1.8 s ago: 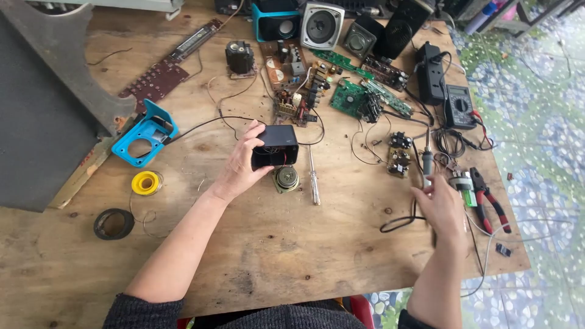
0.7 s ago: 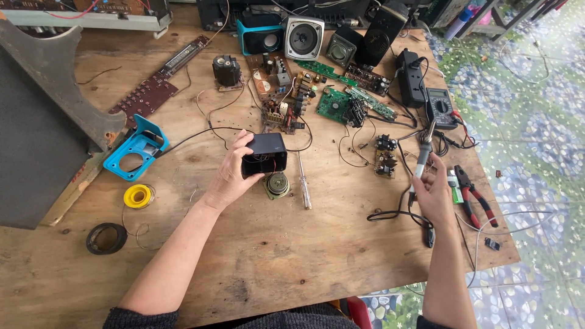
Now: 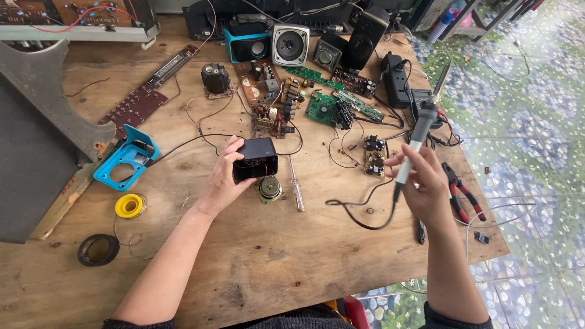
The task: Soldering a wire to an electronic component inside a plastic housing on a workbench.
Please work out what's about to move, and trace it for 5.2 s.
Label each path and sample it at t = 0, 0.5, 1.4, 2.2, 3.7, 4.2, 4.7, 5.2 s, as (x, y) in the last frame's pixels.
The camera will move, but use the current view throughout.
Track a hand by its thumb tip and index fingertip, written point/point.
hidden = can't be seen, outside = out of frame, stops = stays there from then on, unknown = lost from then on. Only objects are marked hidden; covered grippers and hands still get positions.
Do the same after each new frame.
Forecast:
grey soldering iron: (421, 128) (437, 134) (320, 170) (322, 169) (319, 170) (320, 169) (321, 173) (309, 181)
thin silver solder wire: (132, 241) (132, 241) (132, 241) (132, 241) (136, 238) (138, 239) (148, 239) (168, 239)
left hand: (256, 178)/(243, 158) (255, 177)/(241, 158) (253, 181)/(243, 156) (204, 199)/(180, 198) (192, 193)/(185, 195) (215, 215)/(209, 216) (233, 205)/(229, 208) (243, 192)/(242, 193)
right hand: (400, 169)/(402, 144) (474, 162)/(454, 136) (339, 167)/(328, 165) (340, 166)/(323, 160) (336, 167)/(320, 162) (337, 167)/(322, 161) (339, 168)/(323, 164) (322, 178)/(311, 177)

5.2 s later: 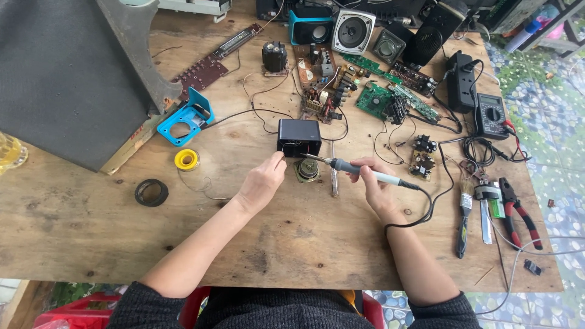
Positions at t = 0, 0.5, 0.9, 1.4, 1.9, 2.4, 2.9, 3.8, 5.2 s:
grey soldering iron: (348, 167) (341, 168) (335, 168) (332, 170) (326, 169) (326, 167) (324, 167) (321, 172) (322, 172)
left hand: (281, 168)/(280, 169) (282, 166)/(280, 170) (284, 166)/(284, 169) (283, 165)/(283, 168) (282, 164)/(282, 168) (281, 161)/(281, 167) (283, 167)/(284, 168) (280, 170)/(284, 166) (285, 168)/(287, 153)
right hand: (363, 165)/(351, 163) (351, 169)/(344, 164) (341, 170)/(336, 164) (336, 173)/(331, 167) (330, 172)/(326, 166) (330, 171)/(326, 166) (325, 171)/(321, 165) (321, 177)/(318, 172) (323, 175)/(319, 168)

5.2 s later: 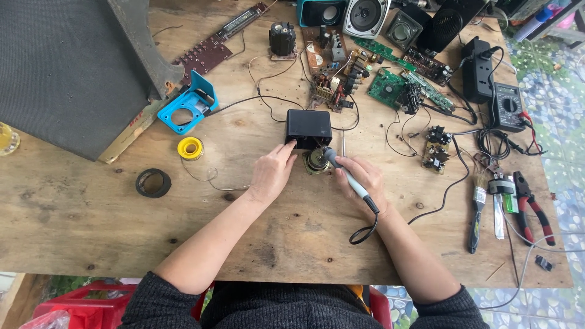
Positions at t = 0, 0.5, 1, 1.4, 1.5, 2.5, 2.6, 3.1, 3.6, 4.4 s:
left hand: (294, 159)/(297, 143) (293, 153)/(298, 138) (291, 151)/(297, 136) (293, 150)/(300, 138) (292, 152)/(301, 139) (292, 158)/(301, 148) (290, 156)/(298, 146) (288, 157)/(297, 153) stops

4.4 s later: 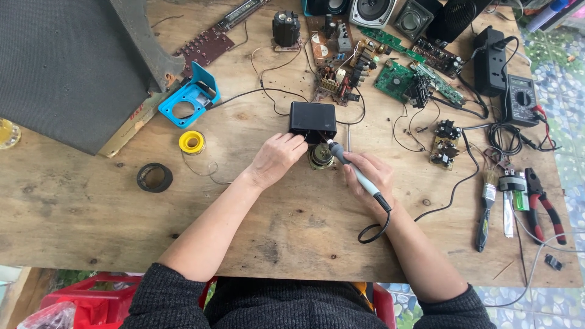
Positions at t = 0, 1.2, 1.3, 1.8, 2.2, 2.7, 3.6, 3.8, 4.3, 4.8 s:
grey soldering iron: (344, 158) (345, 160) (345, 159) (346, 160) (397, 170) (373, 174) (369, 183) (371, 182) (377, 181) (389, 182)
yellow solder spool: (191, 142) (191, 142) (191, 142) (191, 142) (194, 144) (201, 149) stops
thin silver solder wire: (211, 174) (212, 173) (211, 174) (214, 173) (219, 174) (225, 181) (221, 183) (223, 182) (213, 188) (196, 182)
left hand: (301, 147)/(301, 149) (304, 149)/(313, 137) (303, 148)/(312, 137) (297, 148)/(311, 143) (303, 157)/(311, 148) (325, 183)/(328, 186) (309, 184)/(302, 192) (306, 177)/(295, 186) (297, 165)/(283, 174) (279, 153)/(273, 161)
right hand: (346, 162)/(342, 156) (347, 164)/(343, 158) (348, 164)/(344, 157) (348, 167)/(344, 159) (377, 185)/(374, 174) (331, 187)/(331, 174) (334, 187)/(330, 182) (337, 184)/(333, 180) (343, 182)/(340, 178) (366, 184)/(371, 168)

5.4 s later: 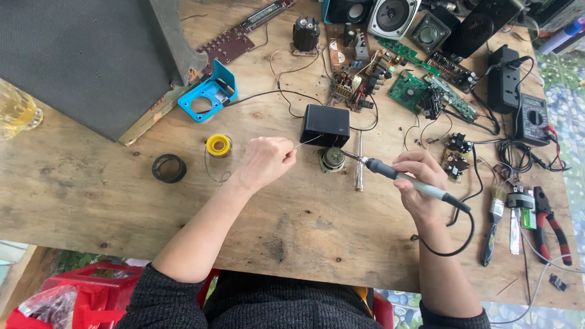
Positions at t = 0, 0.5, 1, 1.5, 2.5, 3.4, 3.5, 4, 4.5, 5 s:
grey soldering iron: (387, 171) (381, 181) (364, 165) (352, 163) stops
left hand: (290, 150)/(282, 160) (298, 156)/(289, 163) (300, 154)/(291, 161) (301, 154)/(291, 163) (297, 154)/(291, 162) (300, 150)/(295, 156) (301, 151)/(294, 157) (301, 151)/(295, 158) (304, 153)/(298, 161) (303, 153)/(302, 159)
right hand: (391, 181)/(393, 166) (387, 188)/(382, 179) (364, 171)/(366, 164) (352, 171)/(351, 163) (351, 168)/(351, 160) (352, 173)/(351, 164) stops

